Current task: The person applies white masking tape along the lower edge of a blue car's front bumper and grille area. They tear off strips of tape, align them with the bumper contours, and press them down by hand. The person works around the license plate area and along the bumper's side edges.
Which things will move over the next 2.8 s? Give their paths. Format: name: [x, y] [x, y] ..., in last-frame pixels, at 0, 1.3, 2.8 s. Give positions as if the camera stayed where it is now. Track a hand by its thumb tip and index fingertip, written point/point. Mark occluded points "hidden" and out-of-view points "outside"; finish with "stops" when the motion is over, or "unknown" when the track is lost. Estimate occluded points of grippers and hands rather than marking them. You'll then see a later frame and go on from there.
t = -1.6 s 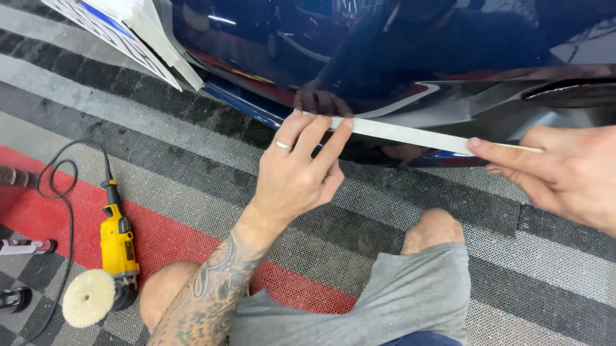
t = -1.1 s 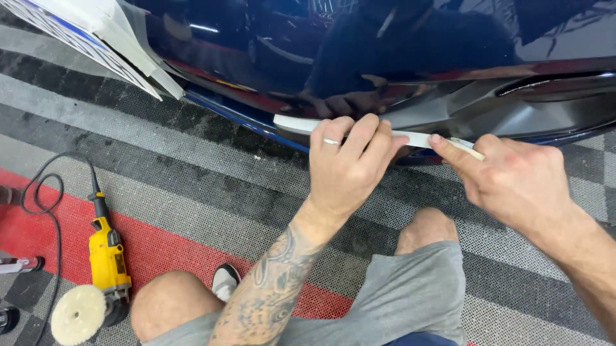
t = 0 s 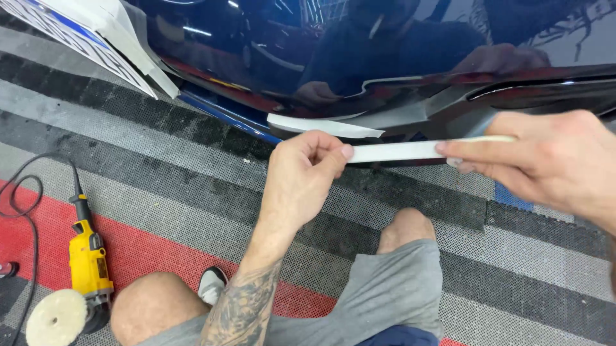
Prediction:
roll of white masking tape: [484, 142] hidden [331, 201]
strip of white masking tape: [395, 151] [370, 107] [346, 122]
left hand: [349, 150]/[346, 160] [332, 120]/[309, 128] [300, 199]/[301, 198]
right hand: [466, 171]/[439, 144] [468, 120]/[414, 99] [345, 237]/[348, 187]

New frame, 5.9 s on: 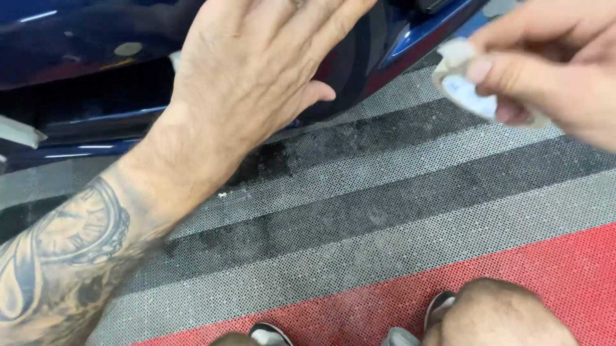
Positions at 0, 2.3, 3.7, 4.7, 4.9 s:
roll of white masking tape: [481, 92] outside [446, 114] [530, 52] [524, 57]
strip of white masking tape: hidden hidden [418, 127] [460, 35] [457, 22]
left hand: [318, 102]/outside [359, 91]/outside [380, 84]/[377, 102] outside/[443, 6] outside/[440, 16]
right hand: [449, 88]/[442, 73] outside/[590, 46] [461, 156]/[447, 139] [463, 56]/[473, 52] [452, 61]/[456, 51]

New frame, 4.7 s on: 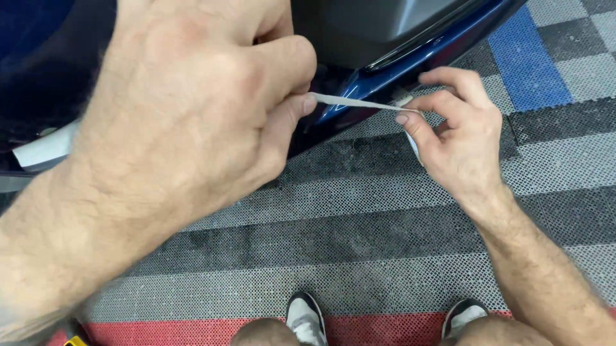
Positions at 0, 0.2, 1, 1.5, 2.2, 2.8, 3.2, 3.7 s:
roll of white masking tape: [414, 139] [403, 146] [428, 203] [439, 226] stops
strip of white masking tape: [356, 103] [349, 90] [344, 225] [350, 228] [328, 78] [342, 100] stops
left hand: [294, 75]/[267, 100] [288, 87]/[254, 115] [343, 228]/[330, 243] [337, 218]/[317, 216] [267, 47]/[253, 107] [294, 55]/[282, 82] [299, 57]/[287, 83] [289, 67]/[301, 65]
right hand: [397, 110]/[407, 107] [382, 115]/[387, 105] [402, 175]/[412, 183] [383, 210]/[361, 159] [353, 69]/[362, 79] [364, 83]/[364, 87] [363, 74]/[373, 84] [370, 68]/[393, 69]

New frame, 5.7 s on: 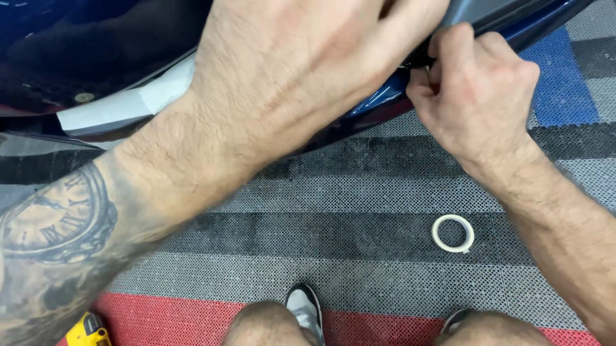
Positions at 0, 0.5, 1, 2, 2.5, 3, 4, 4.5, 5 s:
roll of white masking tape: [452, 234] [452, 234] [452, 234] [452, 234] [452, 234] [452, 234] [449, 230] [464, 229] outside
strip of white masking tape: hidden [420, 71] [423, 63] hidden hidden hidden [388, 55] [388, 55] hidden
left hand: [378, 8]/[388, 18] [399, 7]/[378, 40] [410, 10]/[377, 38] [443, 34]/[433, 44] [443, 46]/[432, 43] [450, 51]/[426, 68] outside outside/[613, 160] outside
right hand: [429, 74]/[449, 58] [423, 69]/[436, 75] [416, 75]/[435, 64] [430, 95]/[427, 100] [422, 88]/[430, 111] [460, 183]/[458, 172] [437, 260]/[437, 235] [466, 238]/[462, 233] unknown

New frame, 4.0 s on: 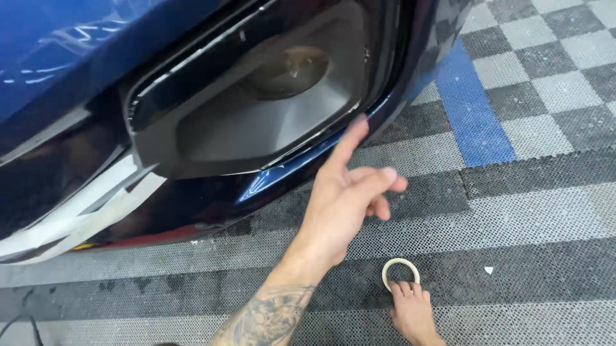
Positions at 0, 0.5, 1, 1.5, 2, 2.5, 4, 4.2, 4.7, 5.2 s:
roll of white masking tape: [400, 276] [407, 276] [420, 273] hidden hidden hidden outside outside outside hidden
left hand: [392, 171]/[361, 122] [398, 230]/[378, 257] [423, 228]/[396, 241] unknown
right hand: [392, 308]/[390, 282] [409, 286]/[407, 280] unknown

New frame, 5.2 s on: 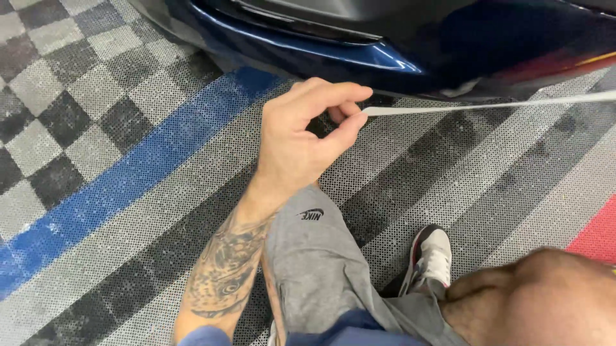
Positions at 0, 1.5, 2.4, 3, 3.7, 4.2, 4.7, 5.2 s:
roll of white masking tape: hidden [481, 205] [467, 210] stops
strip of white masking tape: [491, 105] [407, 170] [435, 58] [429, 26] [428, 24] [430, 24] [565, 13] [580, 40]
left hand: [360, 112]/[365, 94] [381, 166]/[401, 141] [368, 67]/[363, 60] [380, 41]/[367, 65] [369, 37]/[370, 54] [373, 31]/[359, 51] outside outside

